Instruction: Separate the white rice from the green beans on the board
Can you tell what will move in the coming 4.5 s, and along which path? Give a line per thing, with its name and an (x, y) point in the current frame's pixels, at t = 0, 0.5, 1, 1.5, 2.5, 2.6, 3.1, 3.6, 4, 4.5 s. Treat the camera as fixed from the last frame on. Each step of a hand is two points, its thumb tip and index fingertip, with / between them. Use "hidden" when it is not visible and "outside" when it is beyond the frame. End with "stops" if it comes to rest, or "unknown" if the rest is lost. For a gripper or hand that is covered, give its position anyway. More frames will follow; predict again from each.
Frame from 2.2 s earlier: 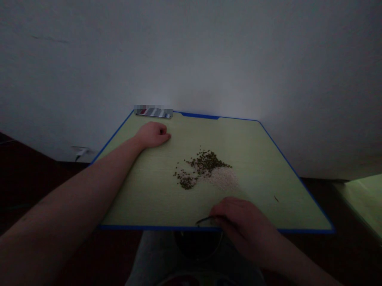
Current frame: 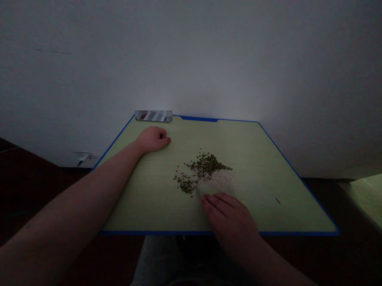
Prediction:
clear plastic protractor: (205, 198) (219, 192) (210, 200) (223, 185) (204, 197) (204, 198) (202, 197) (198, 192) (192, 196) (183, 203)
right hand: (215, 209)/(199, 201) (228, 201)/(214, 194) (222, 208)/(206, 201) (231, 191)/(222, 187) (207, 196)/(197, 197) (207, 198)/(197, 197) (204, 197)/(194, 195) (200, 192)/(191, 190) (198, 195)/(189, 193) (189, 199)/(182, 202)

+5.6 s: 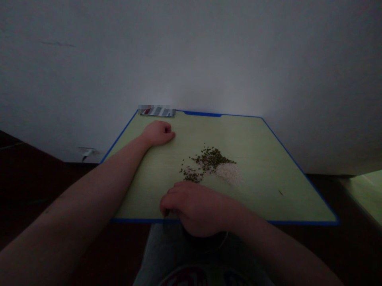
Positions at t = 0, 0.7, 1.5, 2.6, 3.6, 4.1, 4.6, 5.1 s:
clear plastic protractor: (171, 218) (204, 208) (217, 209) (213, 201) (189, 192) (191, 195) (206, 196) (205, 198)
right hand: (179, 215)/(166, 221) (206, 199)/(195, 201) (225, 203)/(212, 197) (222, 204)/(210, 198) (188, 214)/(179, 198) (194, 221)/(181, 205) (211, 216)/(198, 204) (210, 215)/(197, 206)

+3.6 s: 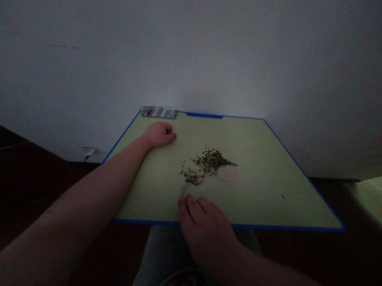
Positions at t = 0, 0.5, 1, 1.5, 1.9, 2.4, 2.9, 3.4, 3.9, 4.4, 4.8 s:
clear plastic protractor: (189, 195) (191, 197) (206, 199) (205, 201) (210, 195) (207, 199) (225, 191) (224, 187) (216, 190) (210, 192) (211, 198)
right hand: (188, 216)/(179, 200) (194, 224)/(181, 207) (211, 219)/(198, 207) (209, 219)/(197, 208) (217, 211)/(204, 201) (215, 218)/(201, 207) (236, 207)/(220, 195) (233, 200)/(219, 191) (225, 199)/(212, 193) (221, 200)/(207, 195) (222, 207)/(209, 201)

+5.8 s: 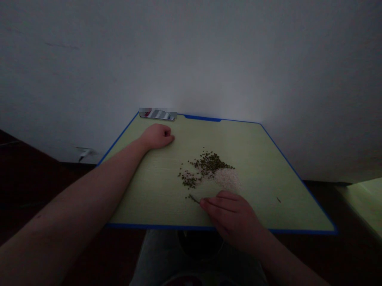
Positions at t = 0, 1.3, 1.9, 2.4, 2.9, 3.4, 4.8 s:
clear plastic protractor: (201, 203) (215, 195) (217, 191) (210, 200) (205, 196) (205, 198) (212, 218)
right hand: (211, 209)/(198, 205) (223, 206)/(212, 199) (225, 200)/(211, 193) (219, 208)/(207, 202) (217, 203)/(205, 199) (215, 204)/(202, 200) (226, 227)/(211, 223)

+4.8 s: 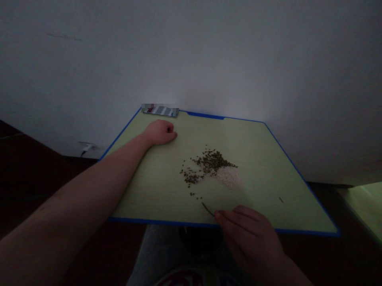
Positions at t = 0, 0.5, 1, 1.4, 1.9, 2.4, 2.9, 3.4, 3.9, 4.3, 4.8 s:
clear plastic protractor: (214, 215) (208, 201) (217, 193) (210, 199) (216, 195) (206, 201) (221, 189) (206, 200) (217, 201) (204, 199) (227, 189)
right hand: (229, 224)/(214, 220) (216, 210)/(203, 203) (224, 201)/(214, 194) (219, 208)/(208, 200) (222, 202)/(212, 196) (216, 211)/(204, 204) (228, 201)/(218, 193) (212, 211)/(200, 204) (224, 213)/(213, 206) (210, 211)/(198, 205) (233, 201)/(223, 192)

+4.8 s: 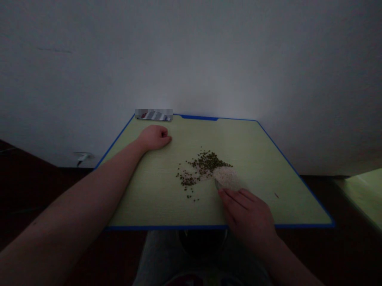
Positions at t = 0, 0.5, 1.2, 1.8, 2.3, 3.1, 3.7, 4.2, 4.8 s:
clear plastic protractor: (222, 189) (229, 192) (203, 193) (199, 187) (195, 184) (187, 186) (152, 208) (175, 207) (195, 205)
right hand: (228, 201)/(219, 192) (234, 203)/(223, 195) (208, 195)/(198, 194) (201, 187)/(191, 185) (198, 185)/(188, 181) (195, 184)/(186, 182) (155, 197)/(147, 204) (177, 198)/(170, 202) (202, 198)/(195, 198)

